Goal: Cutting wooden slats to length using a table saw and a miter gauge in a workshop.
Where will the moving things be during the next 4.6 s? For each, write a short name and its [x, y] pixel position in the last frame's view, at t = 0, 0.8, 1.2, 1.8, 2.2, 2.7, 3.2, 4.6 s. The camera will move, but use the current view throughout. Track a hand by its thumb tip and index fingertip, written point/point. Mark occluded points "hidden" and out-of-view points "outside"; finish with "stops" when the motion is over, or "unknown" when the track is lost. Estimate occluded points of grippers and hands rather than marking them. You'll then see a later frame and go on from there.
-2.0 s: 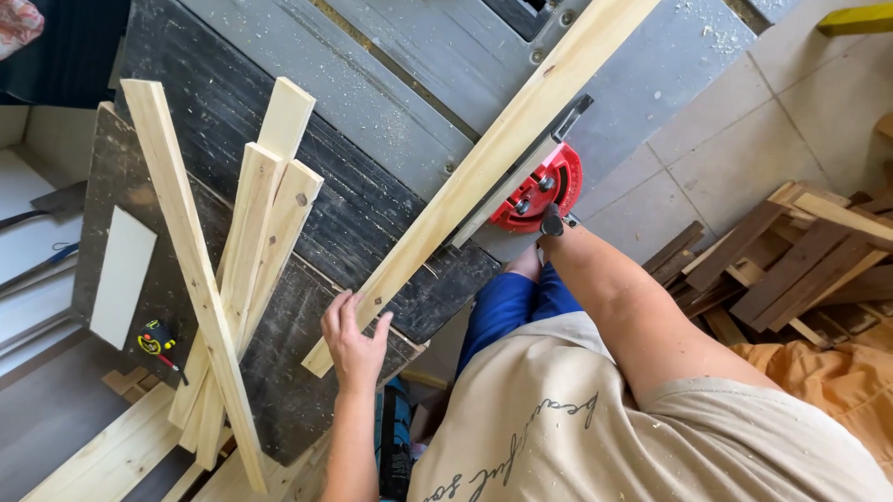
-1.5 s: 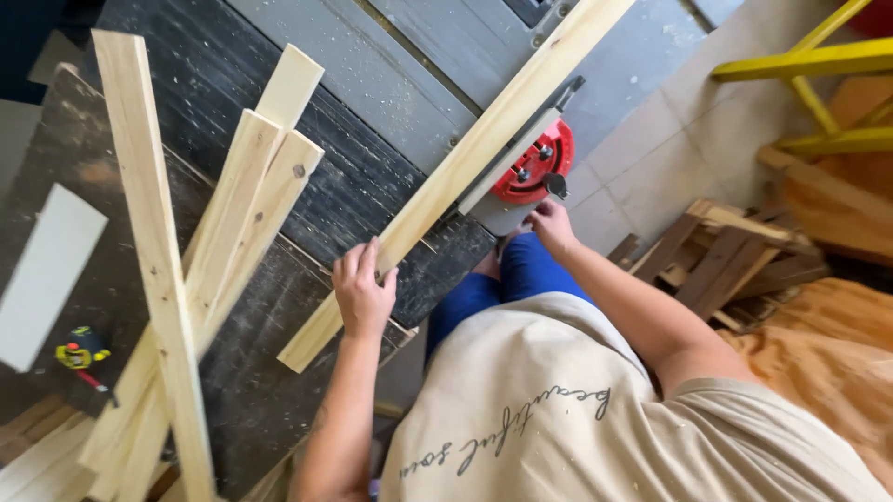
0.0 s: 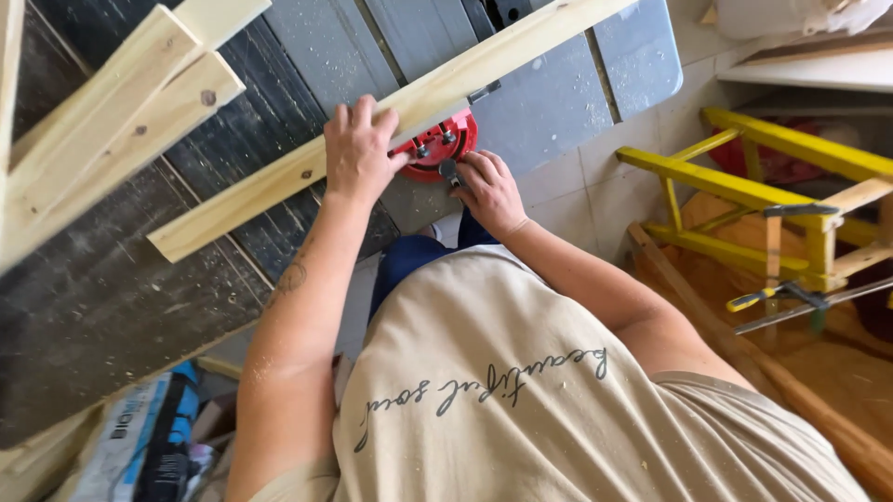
pine slat with a dark knot: [426, 100] [464, 85] [440, 90] [432, 83] [426, 76] [421, 68] [415, 57] [275, 112]
red miter gauge: [435, 142] [451, 133] [451, 125] [443, 112] [439, 106] [433, 96] [425, 86] [419, 74]
left hand: [401, 156]/[391, 126] [460, 123]/[435, 77] [463, 118]/[429, 77] [457, 107]/[422, 63] [453, 98]/[417, 55] [449, 87]/[413, 42] [445, 74]/[409, 29] [436, 58]/[402, 15]
right hand: [445, 188]/[455, 165] [562, 44]/outside [555, 39]/outside [550, 17]/outside [547, 6]/outside outside outside outside

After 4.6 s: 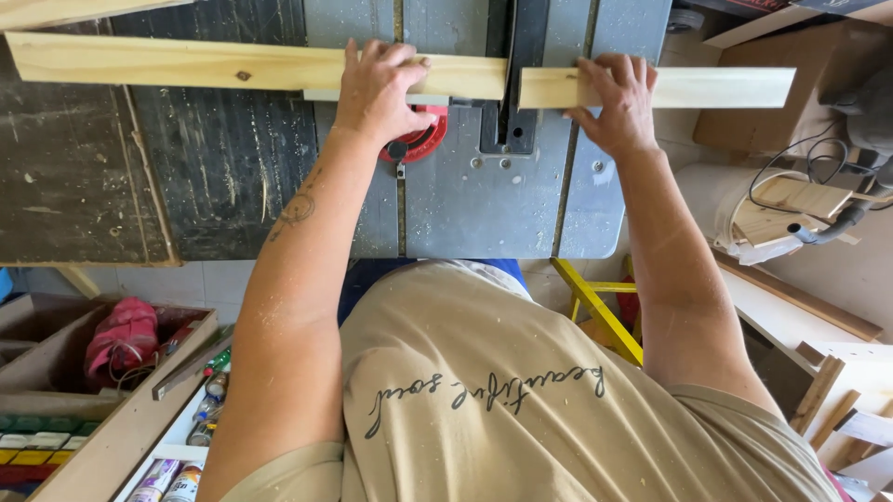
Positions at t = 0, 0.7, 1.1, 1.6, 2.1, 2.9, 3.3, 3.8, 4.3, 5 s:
pine slat with a dark knot: [265, 67] [294, 145] [299, 141] [299, 141] [288, 144] [390, 143] [513, 156] [561, 163] [571, 161] [573, 134]
red miter gauge: [414, 128] [365, 208] [364, 229] [392, 207] [390, 208] [400, 204] [400, 204] [409, 206] [413, 202] [411, 177]
short pale pine slat: [656, 88] [601, 246] [258, 159] outside outside stops
left hand: [437, 120]/[426, 69] [457, 262]/[459, 175] [267, 281]/[214, 272] [59, 245]/outside [127, 160]/[137, 119] [231, 150]/[251, 108] [354, 167]/[363, 130] [427, 214]/[414, 139] [427, 196]/[432, 137] [427, 163]/[443, 118]
right hand: [556, 110]/[579, 58] [518, 244]/[514, 202] [388, 279]/[370, 263] [380, 231]/[377, 213] [370, 238]/[374, 217] [544, 205]/[570, 163] [656, 195]/[668, 157] [570, 184]/[583, 147] [410, 260]/[424, 219] [400, 218]/[425, 193]

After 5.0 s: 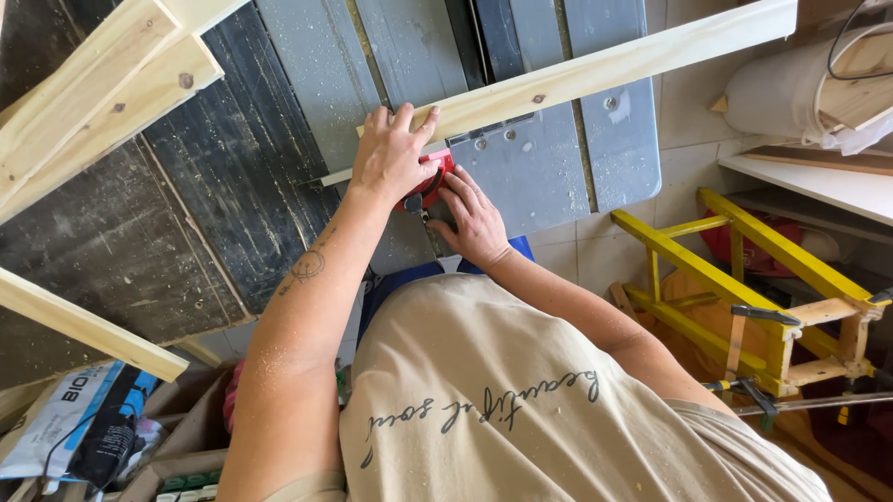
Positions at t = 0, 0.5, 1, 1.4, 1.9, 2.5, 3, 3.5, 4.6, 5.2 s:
pine slat with a dark knot: [575, 79] [569, 74] [566, 71] [564, 64] [560, 51] [633, 6] [648, 100] [434, 176] [160, 369] [142, 487]
red miter gauge: [423, 179] [417, 173] [415, 167] [413, 160] [410, 151] [406, 137] [417, 188] [345, 262] hidden hidden
short pale pine slat: [70, 318] [70, 318] [70, 318] [70, 318] [70, 318] [70, 318] [70, 318] [70, 318] [236, 267] [145, 490]
small pine offcut block: hidden hidden hidden hidden hidden [414, 76] [419, 133] [400, 179] [400, 179] hidden
left hand: [435, 161]/[435, 113] [440, 157]/[433, 103] [438, 152]/[430, 98] [436, 143]/[428, 90] [433, 135]/[428, 81] [428, 117]/[422, 63] [437, 171]/[427, 127] [340, 327]/[336, 301] [264, 456]/[246, 452] outside
right hand: [423, 220]/[438, 189] [538, 103]/[542, 51] [537, 96]/[541, 45] [536, 91]/[539, 40] [533, 82]/[537, 28] [531, 65]/[534, 8] [569, 121]/[584, 72] [352, 348]/[332, 325] [263, 374]/[225, 366] outside

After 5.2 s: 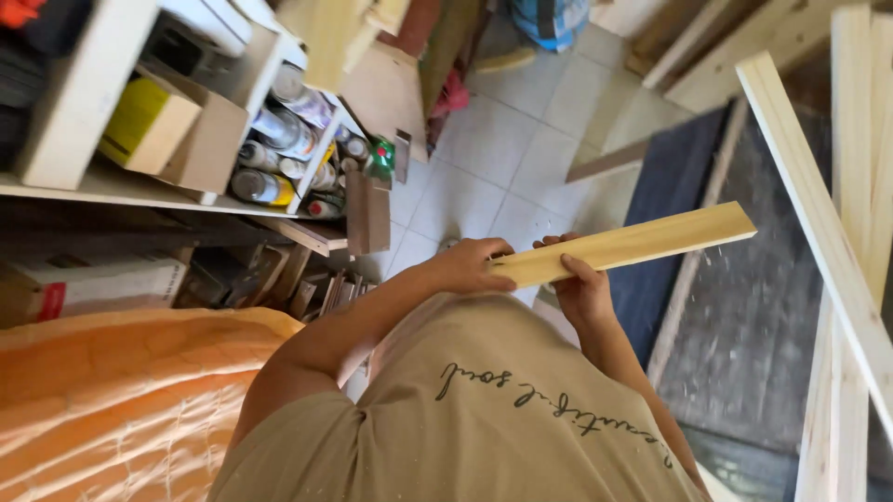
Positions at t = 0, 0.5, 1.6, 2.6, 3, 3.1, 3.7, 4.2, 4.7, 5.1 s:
pine slat with a dark knot: [624, 245] [585, 128] [561, 47] [510, 6] outside outside outside outside outside outside
short pale pine slat: [624, 252] [604, 149] [612, 58] [532, 47] hidden hidden hidden hidden hidden hidden
yellowish pine slats: [335, 35] [335, 35] [335, 35] outside outside outside outside outside outside outside
pine slat with wavy grain: hidden hidden outside outside outside outside outside outside [490, 13] [521, 13]
left hand: [512, 279]/[511, 252] [343, 97]/[336, 96] [350, 67]/[321, 36] [355, 105]/[363, 108] [469, 105]/[447, 95] [520, 91]/[477, 56] [509, 54]/[480, 23] [315, 1]/[321, 36] [427, 99]/[411, 108] [429, 75]/[406, 65]
right hand: [568, 256]/[570, 237] [550, 148]/[550, 132] [533, 66]/[529, 51] [487, 15]/[466, 23] outside outside outside outside outside outside

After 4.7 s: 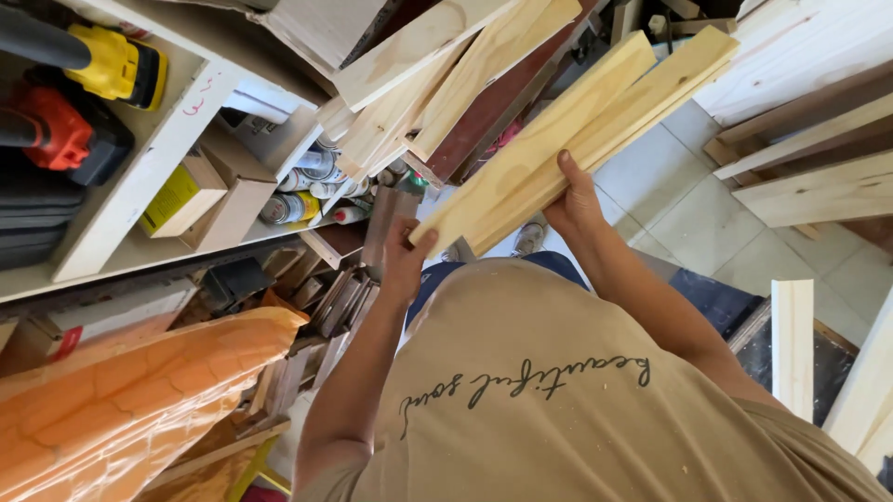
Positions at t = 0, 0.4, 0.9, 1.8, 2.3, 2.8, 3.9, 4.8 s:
pine slat with a dark knot: [607, 142] [613, 153] [609, 184] [658, 151] [642, 172] [572, 199] [601, 207] [640, 180]
yellowish pine slats: [600, 137] [604, 147] [604, 177] [649, 146] [639, 165] [576, 189] [601, 199] [637, 174]
pine slat with wavy grain: [533, 144] [564, 154] [571, 173] [613, 146] [619, 148] [579, 165] [593, 183] [618, 165]
pine slat with ring-shaped grain: [426, 42] [426, 42] [434, 35] [537, 234] [470, 245] [510, 297] [540, 295] [576, 275]
pine slat with small knots: [405, 105] [405, 105] [405, 105] [405, 105] [405, 105] [405, 105] [398, 69] [413, 83]
left hand: [435, 233]/[420, 229] [435, 229]/[418, 207] [431, 90]/[405, 34] [450, 282]/[436, 246] [418, 287]/[408, 249] [470, 297]/[471, 266] [313, 120]/[312, 126] [347, 163]/[338, 150]
right hand: [560, 149]/[555, 136] [563, 162]/[569, 149] [570, 178]/[569, 164] [612, 145]/[608, 142] [593, 158]/[592, 150] [519, 212]/[534, 186] [546, 216]/[538, 190] [586, 193]/[596, 167]

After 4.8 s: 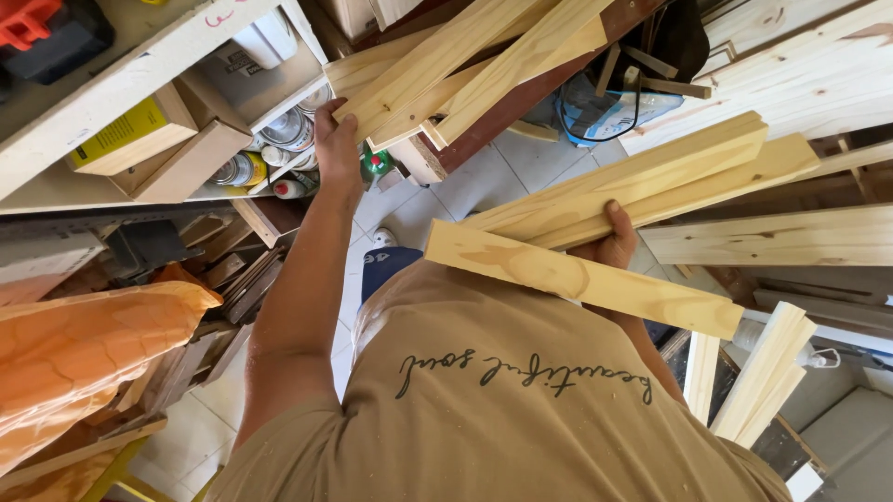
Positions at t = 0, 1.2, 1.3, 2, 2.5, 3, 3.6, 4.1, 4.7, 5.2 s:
pine slat with a dark knot: [656, 199] [660, 203] [659, 202] [663, 196] [674, 189] [600, 109] [488, 80] [470, 80] stops
pine slat with wavy grain: [614, 184] [661, 194] [660, 194] [664, 188] [675, 184] [599, 103] [489, 73] [470, 72] stops
pine slat with ring-shaped grain: [583, 279] [612, 297] [615, 295] [617, 288] [612, 282] [616, 296] [604, 291] [602, 276] [456, 108] [459, 46]
pine slat with small knots: [440, 56] [606, 282] [607, 280] [609, 273] [604, 273] [609, 284] [599, 280] [604, 266] [465, 112] [470, 51]
pale pine slat: [523, 59] [496, 45] [497, 40] [526, 11] [462, 25] stops
left hand: [348, 124]/[338, 107] [454, 101]/[427, 68] [449, 124]/[424, 52] [487, 45]/outside [570, 224]/[552, 186] [534, 162]/[528, 130] [398, 128]/[385, 73] [493, 280]/[499, 233] [411, 237]/[372, 210] [436, 128]/[403, 102]
right hand: [609, 203]/[610, 181] [627, 209]/[628, 196] [629, 208]/[628, 196] [629, 205]/[630, 191] [628, 200]/[626, 182] [633, 217]/[574, 192] [605, 211]/[585, 242] [590, 185]/[565, 219] [522, 177]/[506, 190] [574, 187]/[561, 194]

